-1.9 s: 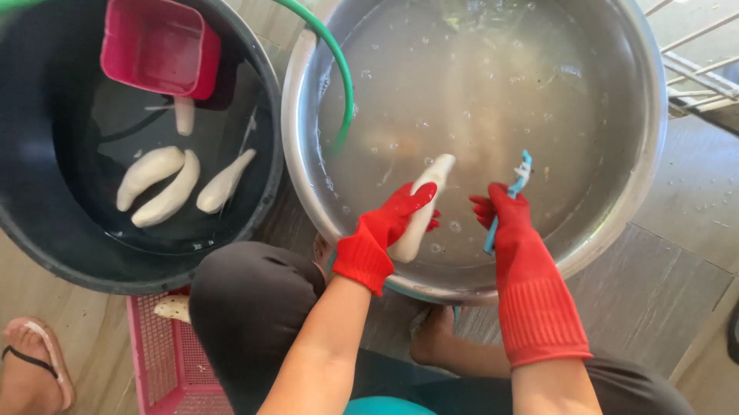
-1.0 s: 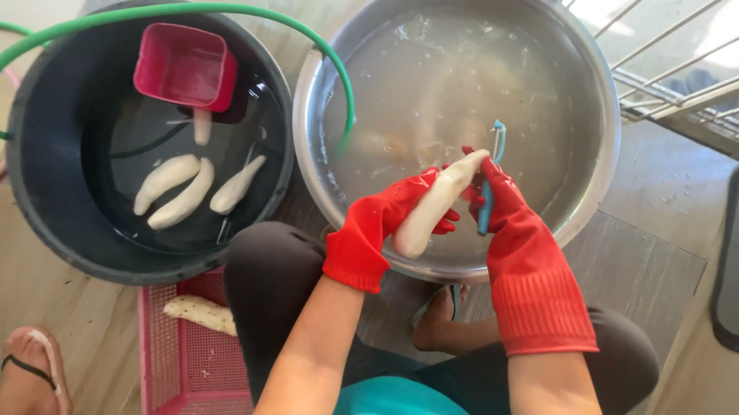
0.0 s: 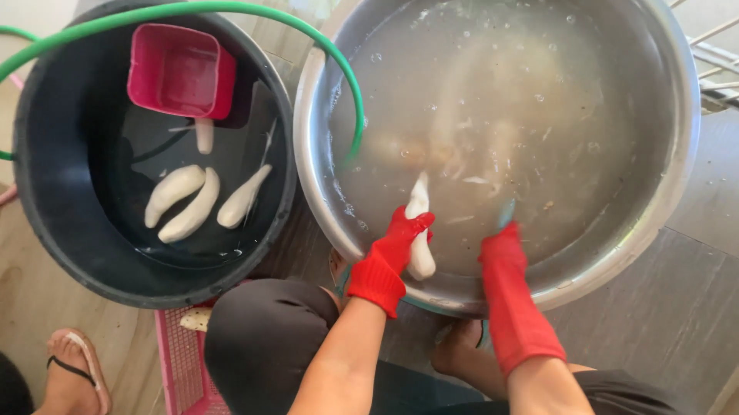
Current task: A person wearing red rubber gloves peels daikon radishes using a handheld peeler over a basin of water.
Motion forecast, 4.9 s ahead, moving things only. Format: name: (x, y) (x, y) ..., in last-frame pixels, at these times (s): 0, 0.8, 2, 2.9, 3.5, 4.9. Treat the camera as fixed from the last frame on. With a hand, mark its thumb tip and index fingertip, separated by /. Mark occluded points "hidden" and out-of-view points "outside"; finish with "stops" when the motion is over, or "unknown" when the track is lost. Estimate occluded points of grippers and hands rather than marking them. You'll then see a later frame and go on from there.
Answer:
peeled white daikon radish: (420, 227) (485, 259) (473, 173) (481, 204) (483, 222) (426, 220)
light blue handheld peeler: (506, 222) (559, 202) (474, 252) (544, 196) (519, 213) (526, 215)
left hand: (433, 213)/(418, 211) (504, 239)/(514, 268) (437, 162)/(483, 184) (457, 185)/(486, 212) (489, 208)/(503, 224) (435, 224)/(408, 204)
right hand: (478, 256)/(517, 223) (533, 183)/(523, 174) (483, 280)/(488, 294) (535, 221)/(531, 243) (517, 245)/(517, 259) (508, 219)/(518, 210)

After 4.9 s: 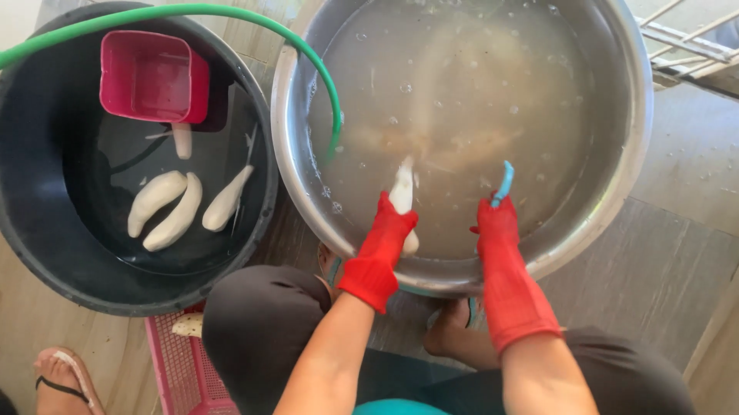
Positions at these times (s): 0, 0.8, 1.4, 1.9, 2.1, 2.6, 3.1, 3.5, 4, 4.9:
peeled white daikon radish: (404, 207) (450, 206) (466, 171) (428, 181) (432, 181) (446, 177) (458, 180) (455, 180) (446, 182) (416, 239)
light blue handheld peeler: (500, 196) (539, 161) (555, 179) (498, 168) (481, 181) (472, 181) (484, 190) (502, 179) (486, 176) (484, 206)
left hand: (413, 210)/(386, 194) (442, 186)/(451, 203) (466, 202)/(430, 115) (426, 200)/(436, 166) (431, 199)/(440, 168) (396, 203)/(401, 185) (384, 213)/(388, 197) (432, 205)/(435, 188) (459, 198)/(459, 183) (434, 215)/(419, 209)
right hand: (483, 201)/(492, 193) (516, 144)/(504, 140) (531, 155)/(522, 154) (463, 172)/(469, 165) (460, 198)/(466, 210) (462, 204)/(467, 230) (471, 212)/(477, 232) (489, 204)/(485, 218) (472, 199)/(469, 212) (465, 207)/(472, 194)

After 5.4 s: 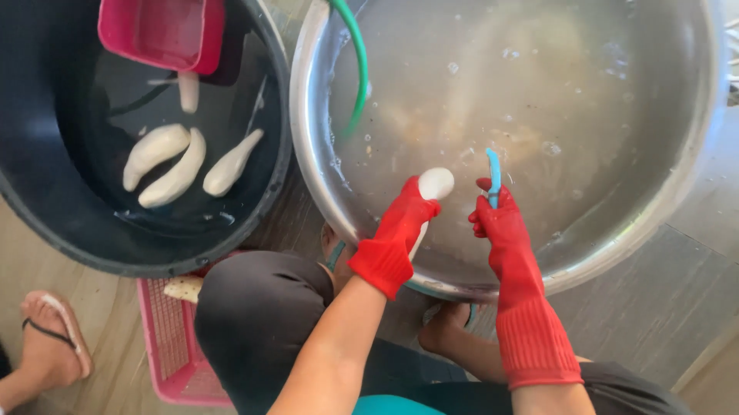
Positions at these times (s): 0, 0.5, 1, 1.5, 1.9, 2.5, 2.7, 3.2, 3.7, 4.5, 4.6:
peeled white daikon radish: (427, 205) (442, 206) (431, 231) (437, 238) (438, 241) (437, 242) (445, 220) (437, 171) (458, 189) (469, 188) (488, 184)
light blue handheld peeler: (494, 188) (458, 206) (463, 209) (504, 220) (477, 214) (513, 204) (505, 209) (511, 230) (535, 220) (565, 161) (606, 144)
left hand: (458, 195)/(420, 188) (473, 222)/(443, 200) (471, 216)/(450, 194) (449, 199)/(446, 200) (433, 203)/(453, 216) (427, 207)/(447, 213) (445, 187)/(452, 186) (428, 171)/(426, 133) (440, 158)/(412, 148) (414, 159)/(434, 167) (424, 159)/(449, 164)
right hand: (481, 197)/(483, 185) (463, 225)/(457, 235) (463, 226)/(456, 233) (478, 218)/(480, 216) (467, 233)/(467, 241) (495, 217)/(490, 215) (474, 215)/(481, 224) (497, 207)/(482, 207) (522, 198)/(507, 201) (533, 160)/(529, 163) (568, 150)/(561, 150)

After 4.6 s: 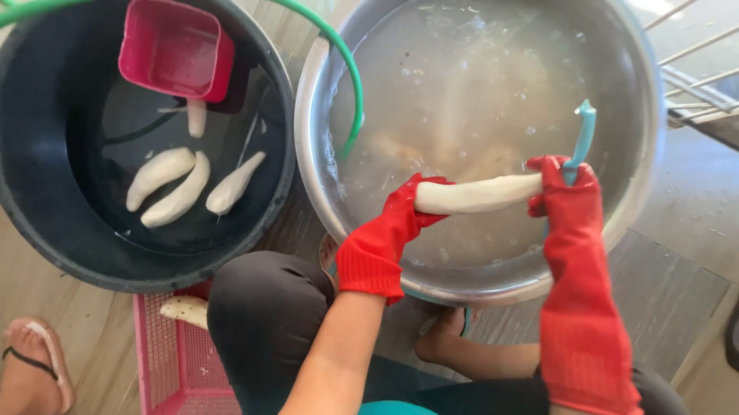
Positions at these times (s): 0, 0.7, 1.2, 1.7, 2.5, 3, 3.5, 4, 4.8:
peeled white daikon radish: (477, 195) (470, 216) (488, 221) (504, 227) (468, 210) (466, 234) (475, 244) (435, 213) (462, 231)
light blue handheld peeler: (575, 156) (582, 197) (597, 191) (561, 197) (498, 196) (525, 202) (571, 202) (518, 192) (530, 192)
left hand: (419, 175)/(441, 179) (479, 242)/(466, 216) (488, 237)/(492, 232) (524, 267)/(511, 256) (471, 254)/(445, 231) (508, 249)/(493, 216) (502, 268)/(499, 237) (453, 234)/(434, 200) (505, 210)/(497, 244)
right hand: (543, 161)/(538, 162) (555, 205)/(554, 210) (583, 169)/(561, 148) (532, 178)/(518, 166) (516, 205)/(504, 239) (509, 216)/(518, 241) (537, 190)/(538, 176) (502, 200)/(507, 195) (517, 170)/(504, 164)

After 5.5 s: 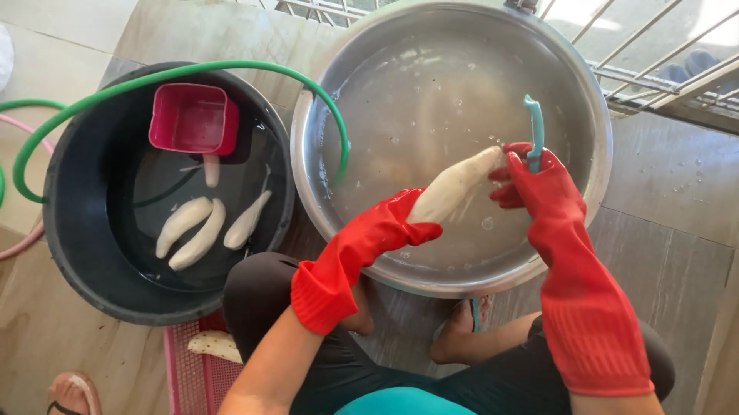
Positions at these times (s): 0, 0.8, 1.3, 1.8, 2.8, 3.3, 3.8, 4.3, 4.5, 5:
peeled white daikon radish: (450, 193) (456, 184) (458, 181) (460, 183) (461, 182) (460, 182) (458, 186) (404, 195) (412, 205) (441, 211)
light blue handheld peeler: (536, 144) (507, 162) (477, 174) (472, 181) (532, 155) (540, 150) (518, 154) (502, 216) (465, 234) (504, 181)
left hand: (453, 248)/(440, 223) (471, 253)/(457, 233) (469, 256)/(457, 237) (474, 247)/(461, 232) (465, 241)/(456, 232) (459, 242)/(451, 235) (462, 231)/(455, 227) (422, 209)/(409, 207) (428, 222)/(411, 218) (422, 194)/(441, 228)
right hand: (511, 156)/(508, 149) (497, 175)/(498, 205) (498, 178)/(491, 208) (490, 187)/(485, 215) (523, 170)/(518, 189) (533, 164)/(529, 187) (511, 168)/(509, 188) (486, 212)/(491, 211) (448, 232)/(453, 229) (487, 166)/(480, 160)

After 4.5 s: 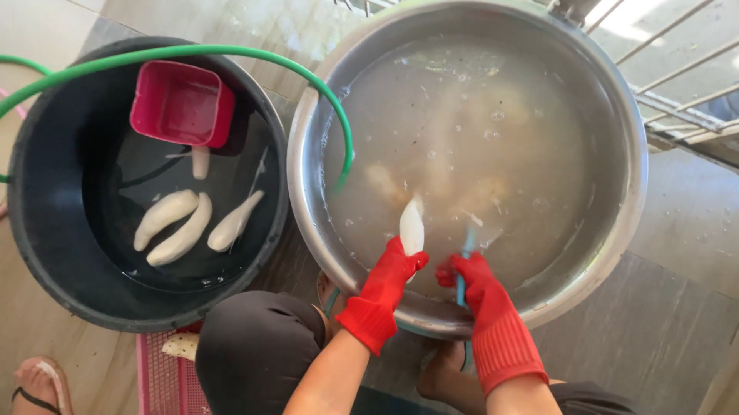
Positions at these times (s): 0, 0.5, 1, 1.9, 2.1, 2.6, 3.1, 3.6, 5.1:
peeled white daikon radish: (412, 234) (444, 250) (444, 278) (419, 252) (434, 250) (441, 252) (440, 254) (443, 252) (432, 228)
light blue handheld peeler: (465, 263) (516, 222) (512, 225) (485, 234) (491, 219) (458, 246) (469, 245) (506, 231) (466, 263)
left hand: (428, 257)/(410, 245) (426, 234)/(443, 272) (471, 283)/(464, 258) (431, 249)/(430, 237) (453, 280)/(449, 249) (464, 288)/(460, 249) (446, 289)/(443, 250) (455, 290)/(450, 238) (441, 257)/(422, 209)
right hand: (448, 260)/(453, 255) (500, 204)/(492, 194) (490, 209)/(482, 199) (464, 227)/(469, 224) (476, 234)/(478, 238) (452, 268)/(461, 279) (459, 266)/(477, 289) (490, 253)/(489, 258) (462, 275)/(469, 302)

